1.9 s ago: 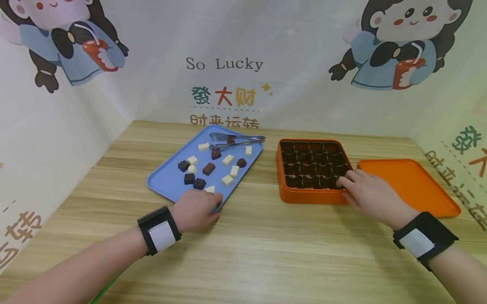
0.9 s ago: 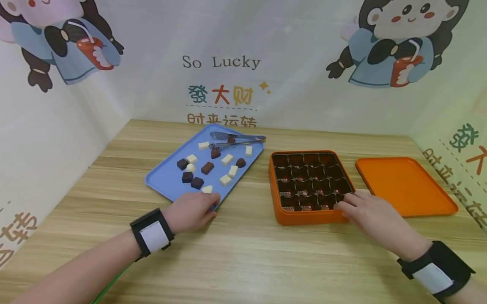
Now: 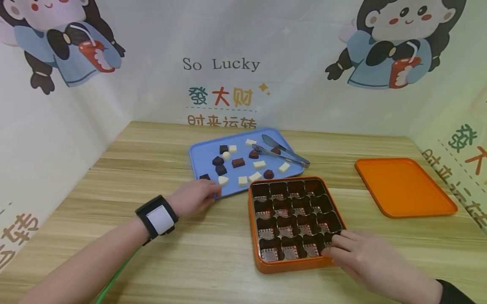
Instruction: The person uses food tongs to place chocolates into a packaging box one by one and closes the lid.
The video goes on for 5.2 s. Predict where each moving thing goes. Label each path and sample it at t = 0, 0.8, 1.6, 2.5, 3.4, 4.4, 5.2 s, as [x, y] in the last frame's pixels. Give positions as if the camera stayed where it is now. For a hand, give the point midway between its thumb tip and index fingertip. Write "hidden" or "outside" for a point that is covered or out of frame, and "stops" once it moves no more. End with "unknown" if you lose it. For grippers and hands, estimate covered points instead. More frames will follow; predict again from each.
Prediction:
blue plastic tray: [245, 161] [279, 159] stops
orange compartment box: [295, 222] [271, 234] [265, 234] stops
metal food tongs: [282, 153] [317, 162] [317, 164] [315, 161] [333, 152] [330, 152] [329, 158]
brown chocolate piece: [275, 151] [311, 158] stops
round brown chocolate: [269, 174] [295, 177] stops
rectangular brown chocolate: [238, 162] [270, 158] stops
triangular brown chocolate: [253, 155] [287, 155] stops
rectangular white chocolate: [255, 177] [280, 176] stops
rectangular white chocolate: [259, 164] [289, 166] stops
left hand: [213, 195] [233, 182] [223, 183] [225, 198] stops
right hand: [313, 252] [287, 276] [296, 208] [305, 166] [325, 159] [322, 160] [323, 166]

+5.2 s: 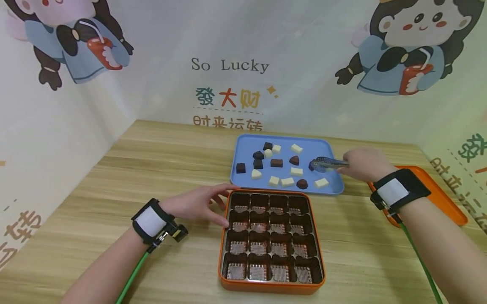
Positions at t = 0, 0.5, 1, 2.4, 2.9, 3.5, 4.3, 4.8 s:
metal food tongs: [337, 163] [336, 161] [330, 157] [344, 165] [341, 156] [278, 182] [245, 192] [245, 191]
brown chocolate piece: [314, 165] [314, 165] [316, 166] [324, 167] [318, 158] [253, 188] [241, 205] [241, 206]
right hand: [331, 171] [332, 166] [325, 157] [335, 172] [331, 163] [278, 184] [242, 180] [241, 181]

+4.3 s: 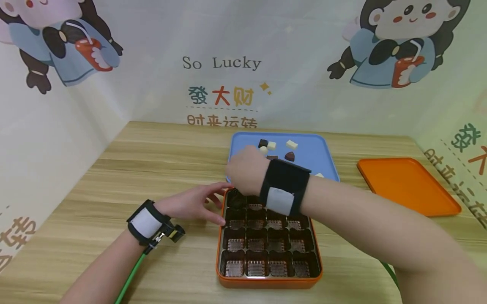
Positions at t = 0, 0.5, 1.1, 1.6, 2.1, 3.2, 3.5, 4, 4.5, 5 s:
metal food tongs: [239, 190] [239, 189] [318, 164] [319, 170] [318, 170] [282, 181] [267, 189] [266, 186] [264, 183] [294, 151]
round brown chocolate: [298, 180] [298, 180] [298, 180] [298, 180] [298, 179] [259, 192] [253, 201] [254, 204] stops
right hand: [236, 179] [235, 179] [312, 170] [314, 173] [311, 172] [281, 184] [269, 183] unknown

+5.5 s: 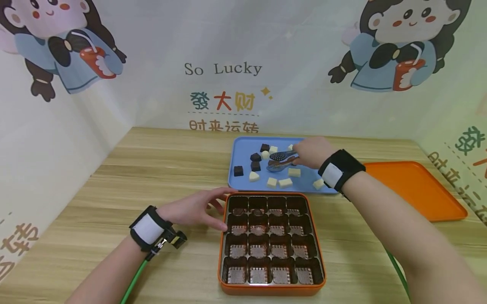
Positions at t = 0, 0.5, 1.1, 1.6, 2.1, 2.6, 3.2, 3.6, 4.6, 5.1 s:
metal food tongs: [290, 158] [291, 159] [297, 156] [303, 183] [291, 197] [282, 205] [301, 182] [318, 153] [312, 157] [319, 153]
rectangular brown chocolate: [274, 165] [274, 163] [274, 158] [276, 189] [274, 207] [277, 212] stops
right hand: [288, 161] [289, 163] [290, 159] [301, 184] [294, 195] [278, 187] [297, 185] [312, 159] [306, 161] [313, 158]

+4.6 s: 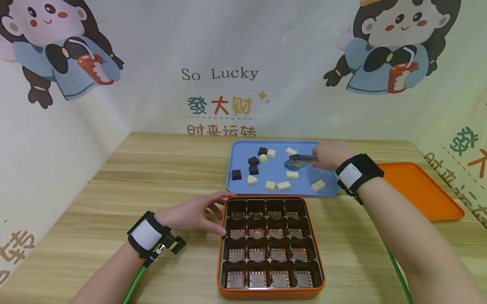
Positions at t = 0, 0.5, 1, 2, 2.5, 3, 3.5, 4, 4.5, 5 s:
metal food tongs: [309, 160] [316, 156] [326, 176] [299, 208] [294, 208] [313, 185] [309, 173] [302, 176] [302, 177] [293, 174]
triangular brown chocolate: [290, 163] [295, 158] [300, 177] [295, 212] stops
rectangular white chocolate: [283, 185] [283, 185] [283, 185] [283, 185] [283, 185] [283, 185] [283, 185] [283, 185] [283, 184] [267, 177]
right hand: [304, 164] [310, 160] [326, 181] [297, 191] [290, 188] [308, 186] [304, 174] [297, 175] [297, 176] [292, 177]

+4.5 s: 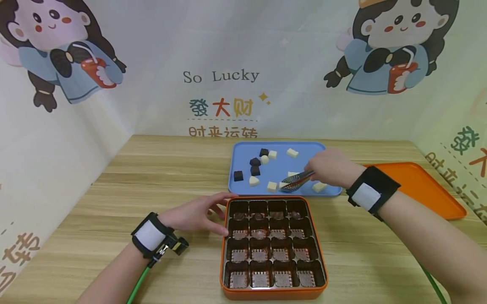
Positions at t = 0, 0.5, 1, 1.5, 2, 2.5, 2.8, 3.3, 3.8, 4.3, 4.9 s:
metal food tongs: [304, 177] [295, 175] [263, 209] [248, 221] [249, 220] [249, 219] [292, 182] [313, 168] [312, 169] [312, 171] [309, 171]
rectangular white chocolate: [285, 185] [269, 178] [240, 219] [236, 227] [238, 230] stops
rectangular white chocolate: [293, 175] [293, 175] [293, 175] [293, 175] [293, 175] [293, 175] [293, 175] [293, 175] [293, 175] [293, 175] [283, 174]
right hand: [299, 177] [294, 178] [268, 206] [251, 207] [234, 214] [253, 203] [289, 184] [310, 172] [307, 168] [307, 170] [304, 171]

